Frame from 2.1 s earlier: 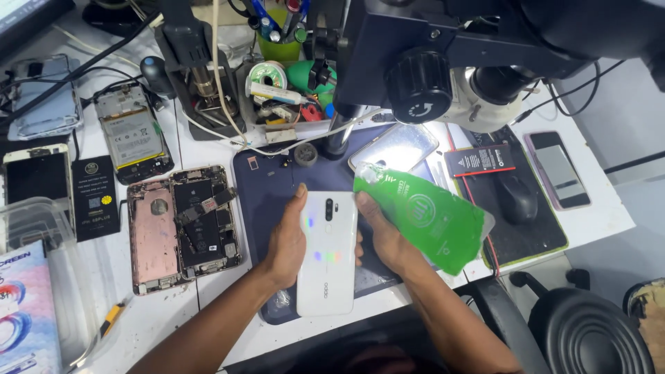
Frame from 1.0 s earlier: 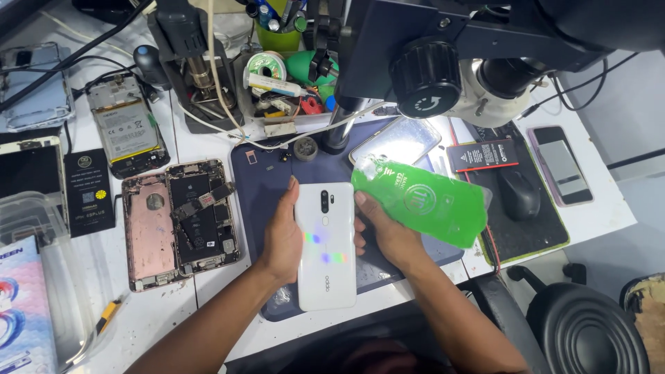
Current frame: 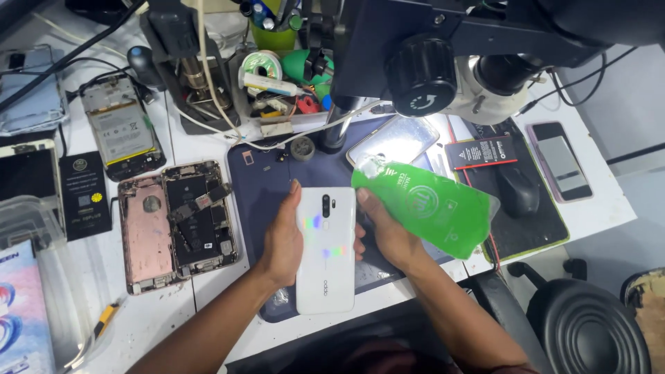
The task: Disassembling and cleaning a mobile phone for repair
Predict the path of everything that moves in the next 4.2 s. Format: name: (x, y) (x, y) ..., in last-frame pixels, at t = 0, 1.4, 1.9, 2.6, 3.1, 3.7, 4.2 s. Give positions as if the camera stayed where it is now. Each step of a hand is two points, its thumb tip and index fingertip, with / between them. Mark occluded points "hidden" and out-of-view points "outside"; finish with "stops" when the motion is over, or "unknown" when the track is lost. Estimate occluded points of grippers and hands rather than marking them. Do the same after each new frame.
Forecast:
left hand: (317, 175)/(355, 207) (305, 173)/(350, 194) (308, 181)/(353, 198) (315, 177)/(357, 212) (324, 187)/(362, 217) (318, 181)/(357, 212) (306, 184)/(356, 223)
right hand: (345, 199)/(348, 226) (346, 197)/(346, 213) (341, 201)/(342, 215) (359, 192)/(357, 211) (358, 191)/(358, 216) (354, 196)/(359, 215) (361, 188)/(361, 239)

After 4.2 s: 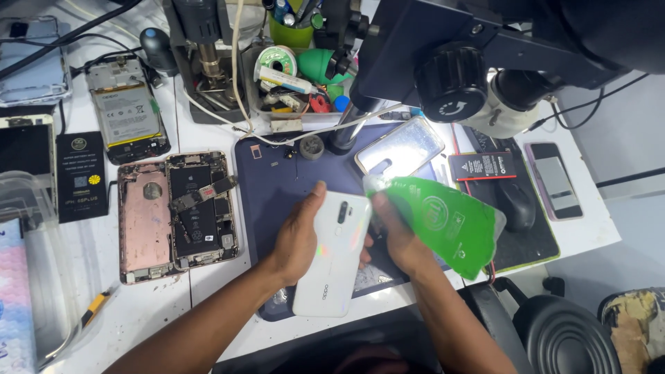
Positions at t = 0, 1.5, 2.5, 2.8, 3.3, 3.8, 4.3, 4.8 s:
green plastic screen protector sheet: (439, 219) (422, 200) (420, 176) (418, 170) (409, 172) (413, 160) (414, 160) (406, 160)
left hand: (319, 182)/(365, 226) (343, 184)/(370, 203) (340, 182)/(371, 219) (343, 181)/(369, 215) (331, 177)/(359, 198) (331, 179)/(365, 205) (318, 177)/(361, 202) (319, 180)/(353, 197)
right hand: (375, 190)/(368, 241) (354, 205)/(359, 194) (368, 197)/(369, 187) (366, 190)/(370, 186) (346, 205)/(357, 186) (348, 208)/(352, 180) (344, 221)/(348, 189) (346, 215)/(343, 190)

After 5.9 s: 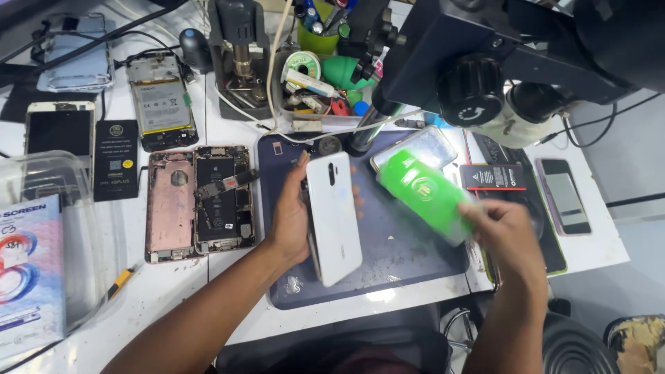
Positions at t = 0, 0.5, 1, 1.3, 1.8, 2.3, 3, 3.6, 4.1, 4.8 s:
white phone back cover: (335, 219) (344, 195) (360, 178) (365, 174) (369, 167) (371, 169) (363, 174) (351, 181) (346, 174) (356, 195)
green plastic screen protector sheet: (424, 192) (432, 175) stops
left hand: (307, 158)/(353, 168) (318, 164)/(338, 160) (345, 214)/(324, 148) (338, 218)/(340, 201) (332, 213)/(318, 148) (338, 214)/(325, 143) (336, 214)/(319, 153) (338, 217)/(329, 156) (339, 220)/(331, 152) (341, 227)/(337, 157)
right hand: (462, 205)/(462, 217) (338, 231)/(339, 181) (360, 207)/(344, 176) (368, 206)/(355, 190) (373, 196)/(353, 161) (380, 201)/(353, 153) (384, 212)/(359, 155) (353, 219)/(350, 158) (341, 205)/(319, 189) (352, 216)/(334, 143)

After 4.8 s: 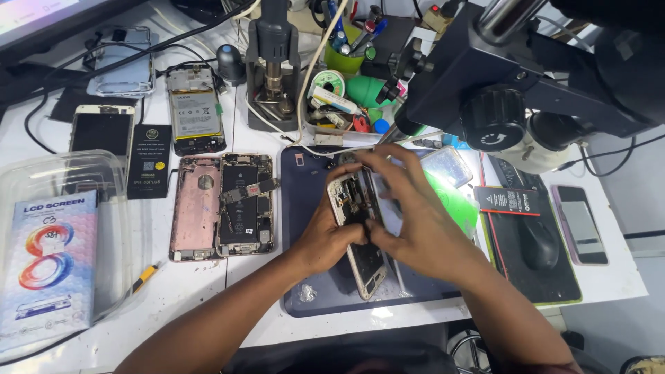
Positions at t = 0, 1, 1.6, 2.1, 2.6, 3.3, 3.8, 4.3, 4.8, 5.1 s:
white phone back cover: (382, 206) (481, 199) (434, 188) (434, 188) (427, 210) (429, 219) (401, 205) (392, 195) (397, 202) (454, 193)
left hand: (358, 237)/(359, 169) (360, 223)/(375, 187) (369, 239)/(372, 227) (367, 229)/(365, 219) (361, 207)/(347, 171) (353, 195)/(335, 185) (379, 213)/(373, 226) (373, 203)/(371, 220) (393, 221)/(382, 236) (354, 178)/(352, 201)
right hand: (371, 227)/(359, 156) (476, 191)/(505, 172) (383, 218)/(393, 216) (421, 225)/(423, 235) (425, 205)/(446, 184) (448, 211)/(442, 201) (429, 208)/(434, 186) (421, 209)/(413, 207) (392, 240)/(432, 176) (447, 229)/(480, 181)

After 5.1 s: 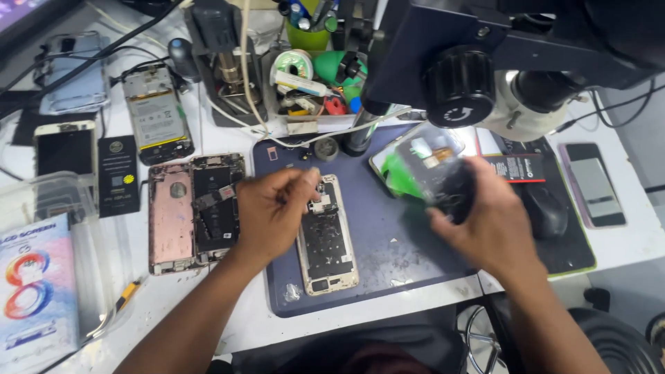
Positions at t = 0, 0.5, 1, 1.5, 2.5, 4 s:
white Oppo phone body: (325, 235) (322, 230) (332, 228) (356, 226) stops
left hand: (314, 174)/(318, 197) (308, 172)/(300, 181) (309, 183)/(305, 187) (330, 217)/(315, 181) (336, 268)/(326, 204) (350, 259)/(332, 224)
right hand: (433, 214)/(465, 158) (302, 292)/(334, 204) (355, 277)/(350, 199) (381, 258)/(380, 208) (383, 258)/(387, 206) (381, 257)/(380, 205)

